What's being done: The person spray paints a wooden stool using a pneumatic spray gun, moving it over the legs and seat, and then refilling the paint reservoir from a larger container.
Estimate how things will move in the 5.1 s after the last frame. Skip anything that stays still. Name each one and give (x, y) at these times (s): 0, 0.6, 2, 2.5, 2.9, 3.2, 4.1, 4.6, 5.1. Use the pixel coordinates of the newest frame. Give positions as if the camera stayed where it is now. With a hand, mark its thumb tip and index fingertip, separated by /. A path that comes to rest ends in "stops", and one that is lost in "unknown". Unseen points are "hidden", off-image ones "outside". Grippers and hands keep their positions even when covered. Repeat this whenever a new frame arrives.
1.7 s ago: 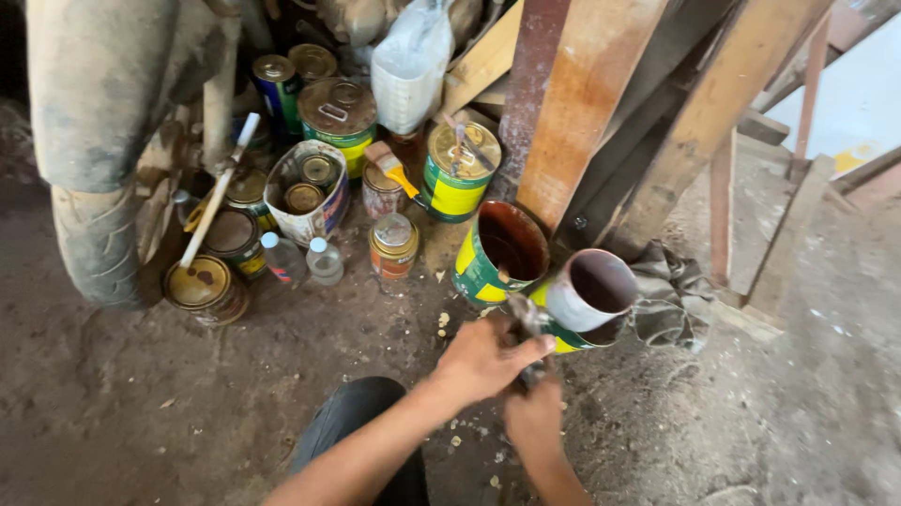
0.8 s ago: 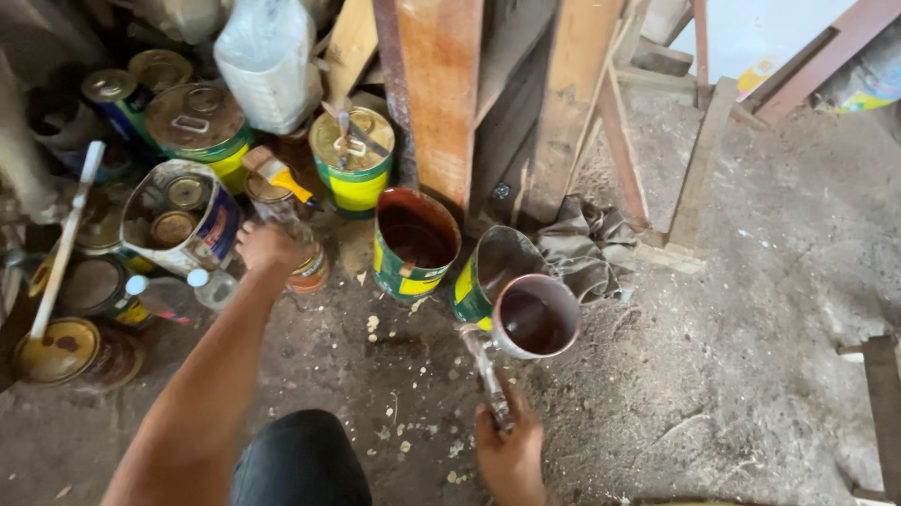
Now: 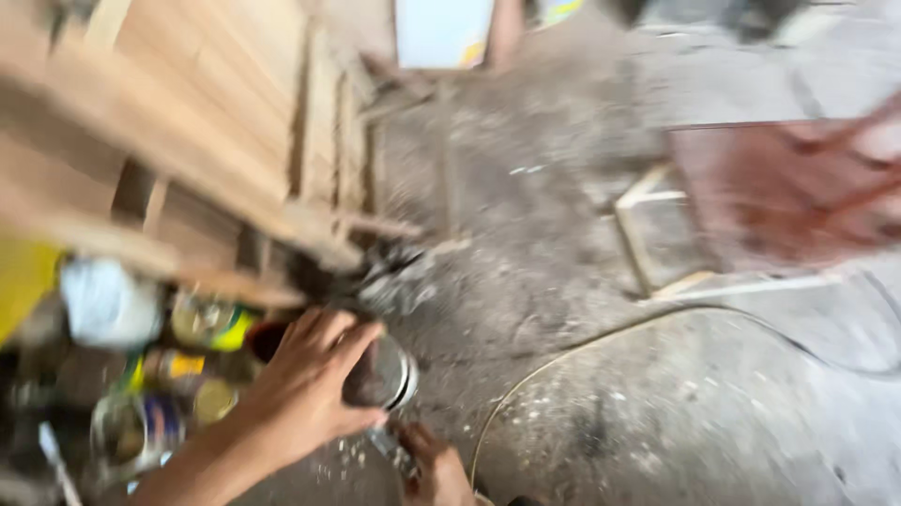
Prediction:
metal spray gun with paint cup: (383, 417) (502, 444) outside outside outside outside outside outside outside
round metal cup lid: (377, 372) (602, 465) outside outside outside outside outside outside outside
left hand: (382, 425)/(382, 325) outside/(603, 387) outside outside outside outside outside outside outside
right hand: (416, 468)/(397, 426) outside/(517, 479) outside outside outside outside outside outside outside

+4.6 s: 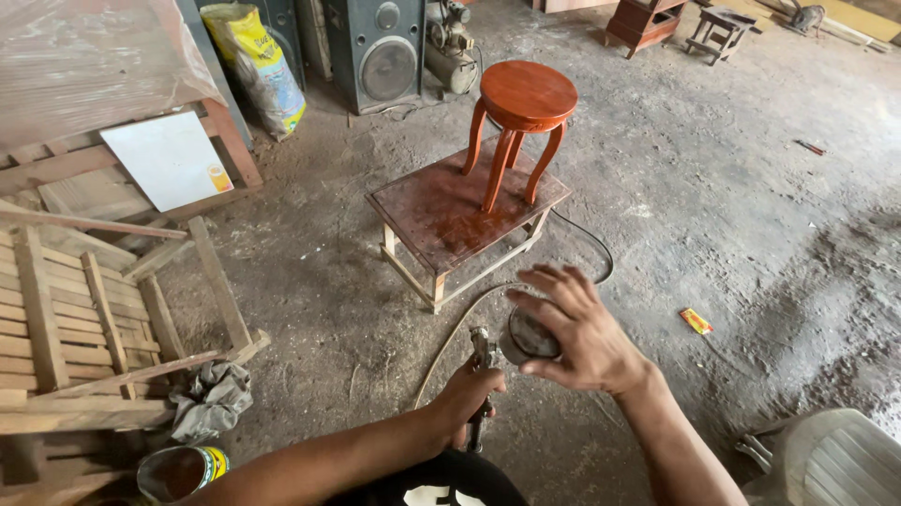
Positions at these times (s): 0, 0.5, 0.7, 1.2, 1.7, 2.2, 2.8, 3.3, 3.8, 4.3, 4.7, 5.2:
metal spray gun with paint cup: (490, 351) (491, 354) (493, 350) (493, 351) (496, 356) (492, 358) (513, 359) stops
round metal cup lid: (535, 332) (531, 332) (535, 327) (534, 327) (539, 332) (534, 328) (553, 328) stops
left hand: (502, 377)/(500, 373) (501, 384)/(500, 371) (504, 380)/(501, 373) (504, 381)/(502, 373) (507, 384)/(504, 376) (509, 385)/(504, 373) (522, 384)/(522, 377) (521, 391)/(517, 382) (519, 386)/(517, 371) stops
right hand: (518, 371)/(515, 294) (504, 357)/(526, 287) (506, 356)/(524, 285) (503, 346)/(509, 303) (516, 344)/(517, 311) (508, 334)/(523, 297) (518, 331)/(534, 267) (539, 353)/(538, 314) (544, 346)/(543, 305) (545, 334)/(548, 307) (544, 332)/(552, 309) (539, 327)/(547, 298)

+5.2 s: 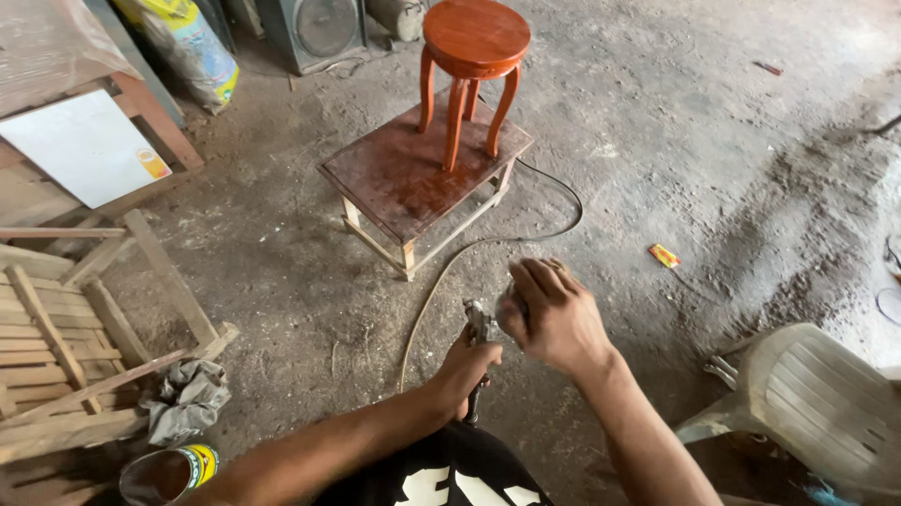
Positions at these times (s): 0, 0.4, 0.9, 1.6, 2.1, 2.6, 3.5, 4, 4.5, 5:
metal spray gun with paint cup: (489, 323) (493, 315) (570, 259) (612, 197) (627, 189) (678, 145) (674, 152) (667, 163) (663, 181) (630, 196)
round metal cup lid: (524, 299) (527, 286) (605, 244) (644, 185) (649, 180) (721, 133) (714, 142) (700, 153) (691, 173) (646, 189)
left hand: (496, 359)/(490, 332) (500, 343)/(496, 336) (571, 279)/(568, 277) (625, 196)/(615, 201) (608, 192)/(601, 203) (649, 198)/(648, 197) (650, 204)/(649, 205) (647, 212)/(651, 217) (648, 198)/(639, 192) (661, 194)/(658, 193)
right hand: (507, 295)/(512, 264) (549, 298)/(589, 243) (596, 399)/(631, 399) (591, 249)/(606, 216) (621, 208)/(625, 199) (677, 151)/(660, 161) (675, 153)/(656, 168) (667, 164)/(652, 181) (655, 191)/(652, 190) (637, 207)/(635, 196)

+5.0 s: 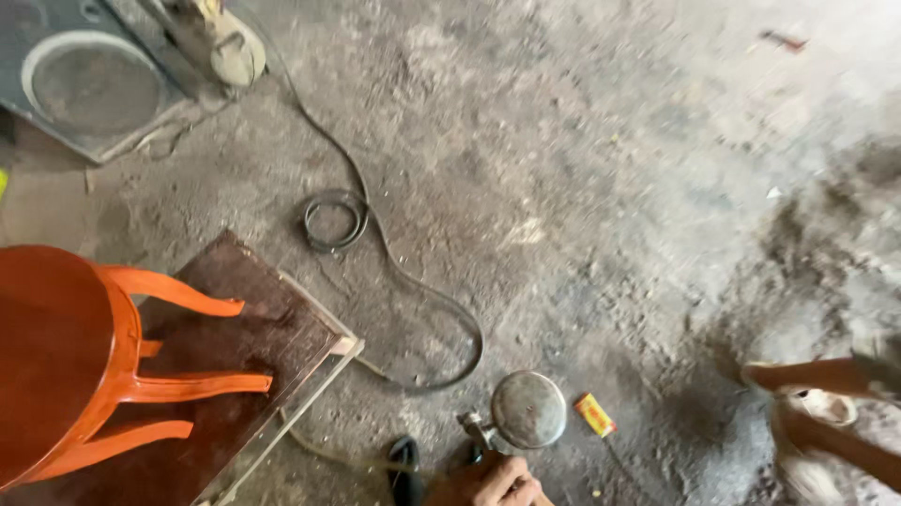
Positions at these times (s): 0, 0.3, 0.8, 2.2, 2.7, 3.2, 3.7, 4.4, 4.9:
metal spray gun with paint cup: (496, 429) (497, 423) outside outside outside outside outside outside outside
round metal cup lid: (529, 409) (536, 400) outside hidden outside outside outside outside outside
yellow air hose: (345, 460) (345, 460) hidden outside outside outside outside outside outside
left hand: (523, 493)/(519, 485) outside outside outside outside outside outside outside outside
right hand: (502, 460)/(505, 429) (500, 481)/(500, 449) outside outside outside outside outside outside outside

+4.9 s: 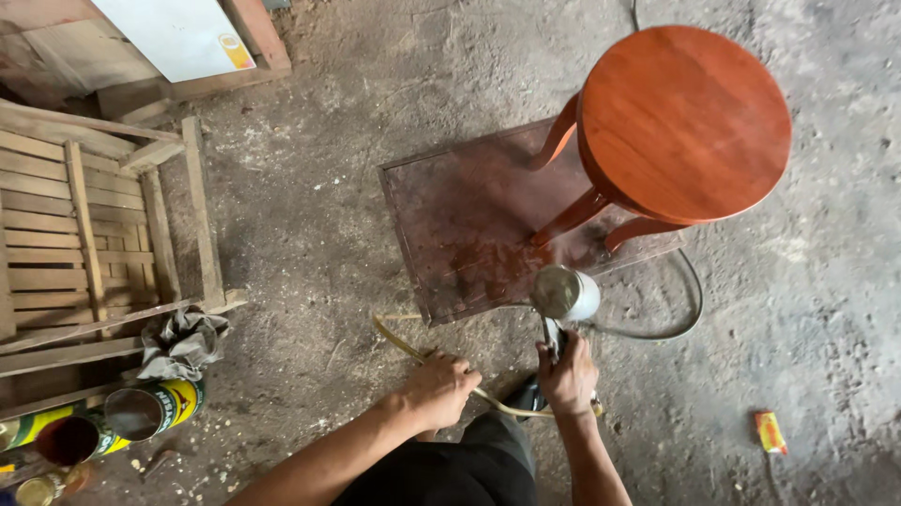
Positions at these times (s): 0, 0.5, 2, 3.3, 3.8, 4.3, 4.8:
metal spray gun with paint cup: (558, 316) (627, 338) (711, 317) (787, 311) (642, 306) (695, 304) (839, 287)
round metal cup lid: (556, 291) (662, 327) (763, 298) (866, 298) (631, 279) (722, 269) outside
yellow air hose: (486, 396) (497, 408) (573, 411) (601, 408) (631, 417) (626, 418) (642, 416)
left hand: (459, 391)/(463, 391) (468, 394)/(462, 389) (523, 390)/(512, 392) (556, 390)/(547, 389) (605, 410)/(604, 408) (594, 397)/(589, 401) (599, 380)/(590, 372)
right hand: (540, 343)/(566, 331) (612, 376)/(622, 352) (706, 371)/(687, 345) (763, 360)/(745, 339) (637, 332)/(658, 322) (692, 335)/(672, 339) (877, 322)/(789, 315)

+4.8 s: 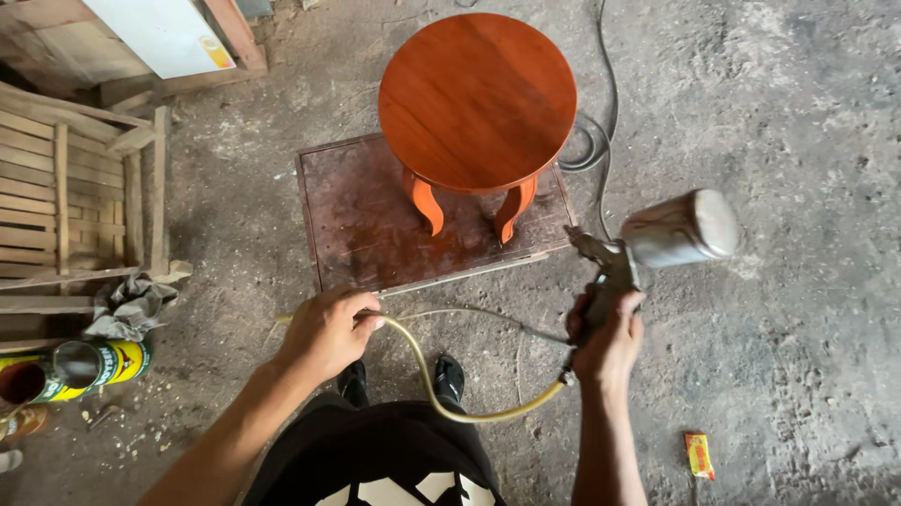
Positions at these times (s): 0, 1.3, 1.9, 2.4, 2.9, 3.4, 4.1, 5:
metal spray gun with paint cup: (629, 257) (600, 256) (544, 251) (645, 227) (639, 218) (707, 149) (675, 148) (575, 197)
round metal cup lid: (715, 224) (662, 232) (589, 204) (724, 173) (696, 157) (746, 91) (700, 97) (550, 201)
yellow air hose: (420, 360) (431, 358) (437, 361) (441, 354) (480, 343) (583, 326) (653, 335) (698, 313)
left hand: (381, 318)/(375, 310) (393, 330)/(389, 327) (400, 329)/(396, 321) (397, 328)/(393, 315) (437, 316)/(431, 310) (534, 330)/(520, 329) (628, 373)/(619, 371) (725, 248)/(716, 251)
right hand: (646, 291)/(594, 287) (595, 280)/(566, 288) (540, 304)/(535, 299) (615, 264)/(609, 271) (635, 264)/(626, 273) (711, 190)/(684, 203) (709, 202)/(681, 183) (609, 197)/(593, 184)

